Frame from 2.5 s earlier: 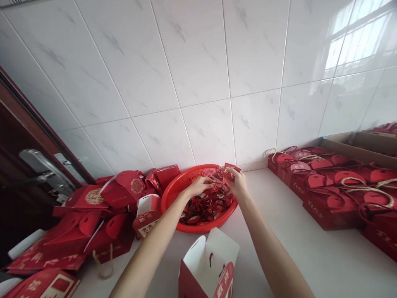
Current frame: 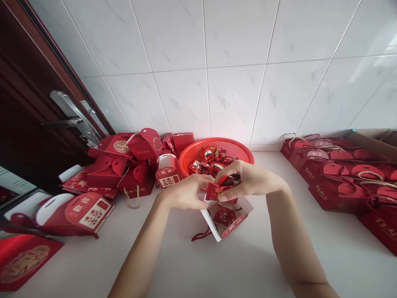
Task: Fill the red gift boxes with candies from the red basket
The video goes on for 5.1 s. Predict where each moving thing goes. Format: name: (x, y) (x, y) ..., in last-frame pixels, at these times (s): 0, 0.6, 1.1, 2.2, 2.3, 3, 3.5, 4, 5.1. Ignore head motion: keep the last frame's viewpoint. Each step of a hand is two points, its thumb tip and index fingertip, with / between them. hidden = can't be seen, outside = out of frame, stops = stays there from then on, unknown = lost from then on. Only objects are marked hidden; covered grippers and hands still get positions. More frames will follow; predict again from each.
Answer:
red gift box with double-happiness label and red cord handles: (226, 215) (225, 211) (220, 212) (220, 217) (219, 216) (219, 221) (221, 218) (219, 205) (220, 201)
handful of red-wrapped candies: (220, 190) (222, 204) (220, 208) (217, 215) (217, 215) (215, 227) (225, 221) (225, 212) (225, 212)
left hand: (209, 203)/(218, 199) (204, 203)/(224, 187) (205, 202)/(218, 193) (205, 206)/(218, 188) (205, 206)/(219, 188) (206, 213)/(226, 195) (217, 217)/(223, 225) (218, 214)/(226, 207) (218, 206)/(230, 210)
right hand: (220, 203)/(214, 196) (217, 170)/(225, 169) (216, 188)/(216, 188) (226, 200)/(221, 198) (229, 210)/(225, 207) (231, 260)/(234, 235) (225, 255)/(232, 237) (226, 245)/(230, 236) (231, 230)/(235, 236)

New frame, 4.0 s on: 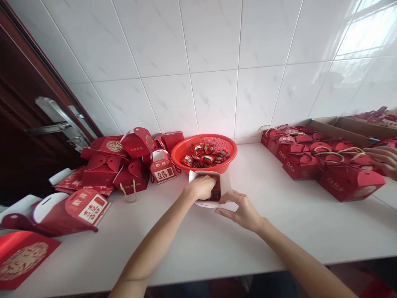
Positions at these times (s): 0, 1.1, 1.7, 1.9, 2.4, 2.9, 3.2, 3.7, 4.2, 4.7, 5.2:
red gift box with double-happiness label and red cord handles: (211, 190) (212, 186) (214, 185) (214, 186) (213, 188) (213, 188) (213, 192) (214, 197) (215, 198) (215, 196) (214, 195)
left hand: (209, 193)/(216, 188) (209, 185)/(219, 187) (212, 179)/(219, 178) (203, 174)/(209, 169) (215, 188)/(220, 184) (215, 191)/(212, 192) (211, 174)/(211, 177) (214, 180)/(216, 174) (215, 185)/(216, 182) (212, 188)/(209, 181) (211, 188)/(201, 183)
right hand: (216, 210)/(220, 206) (220, 200)/(224, 205) (221, 199)/(224, 201) (225, 196)/(226, 199) (223, 200)/(217, 185) (219, 205)/(212, 193) (224, 197)/(218, 197) (225, 196)/(219, 191) (225, 189)/(227, 181) (227, 185)/(227, 183) (234, 179)/(234, 179)

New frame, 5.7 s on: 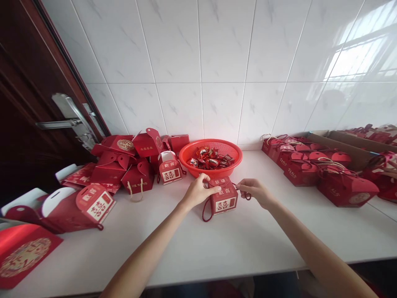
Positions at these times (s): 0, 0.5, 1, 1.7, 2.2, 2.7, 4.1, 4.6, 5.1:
red gift box with double-happiness label and red cord handles: (223, 196) (221, 198) (221, 199) (225, 198) (231, 198) (250, 197) (304, 187) (324, 187) (339, 187)
left hand: (220, 188)/(210, 183) (222, 188)/(211, 182) (209, 174)/(207, 172) (215, 189)/(211, 186) (213, 169)/(211, 167) (237, 158)/(234, 151) (234, 197)/(234, 194) (236, 201)/(238, 203) (237, 202)/(239, 205)
right hand: (234, 186)/(238, 191) (230, 171)/(233, 176) (217, 187)/(221, 186) (214, 181)/(220, 186) (215, 178)/(220, 183) unknown

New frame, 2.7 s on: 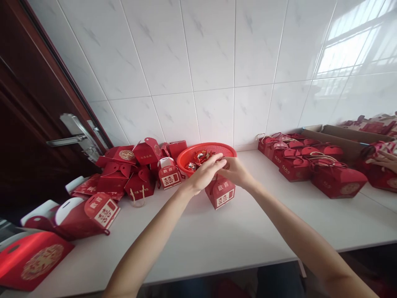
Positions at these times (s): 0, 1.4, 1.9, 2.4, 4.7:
red gift box with double-happiness label and red cord handles: (221, 191) (277, 183) (299, 181) (319, 180) (319, 180)
left hand: (225, 159)/(224, 153) (229, 196)/(230, 194) (231, 200)/(233, 202) (232, 201)/(235, 204) unknown

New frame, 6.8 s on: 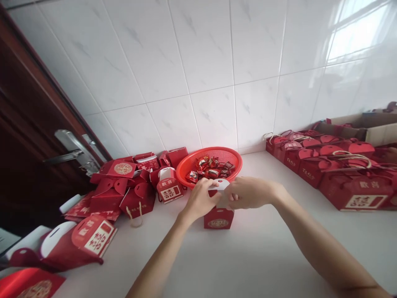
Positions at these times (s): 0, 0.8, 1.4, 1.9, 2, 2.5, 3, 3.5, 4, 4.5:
red gift box with round gold emblem: (219, 209) (225, 214) stops
handful of red and gold wrapped candies: hidden hidden hidden (201, 162) (203, 162) (207, 157) (208, 155) (208, 156) (220, 158) (219, 158)
left hand: (217, 195)/(220, 188) (212, 203)/(218, 192) (200, 163)/(198, 164) (206, 169)/(201, 168) (207, 171)/(201, 169) (209, 157)/(209, 156) (207, 157)/(205, 152) (212, 162)/(211, 157) (212, 178)/(211, 173) (208, 184)/(208, 180)
right hand: (230, 205)/(238, 208) (231, 189)/(231, 192) (222, 175)/(224, 182) (219, 175)/(222, 183) (219, 176)/(222, 183) (212, 154)/(215, 160) (215, 152)/(218, 157) (212, 158)/(214, 156) (221, 150)/(225, 154) (221, 151)/(224, 155)

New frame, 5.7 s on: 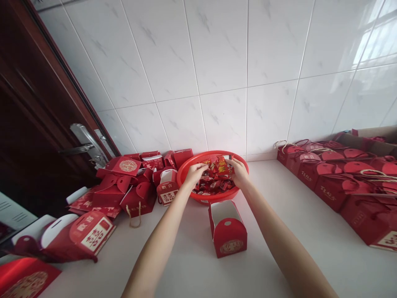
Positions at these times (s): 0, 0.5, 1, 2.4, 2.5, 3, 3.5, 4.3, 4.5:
left hand: (210, 166)/(209, 167) (210, 174)/(211, 170) (212, 197)/(215, 191) (221, 173)/(219, 166) (221, 174)/(220, 167) (212, 172)/(218, 167) (214, 196)/(225, 187) (223, 193)/(226, 193) (222, 190)/(227, 189)

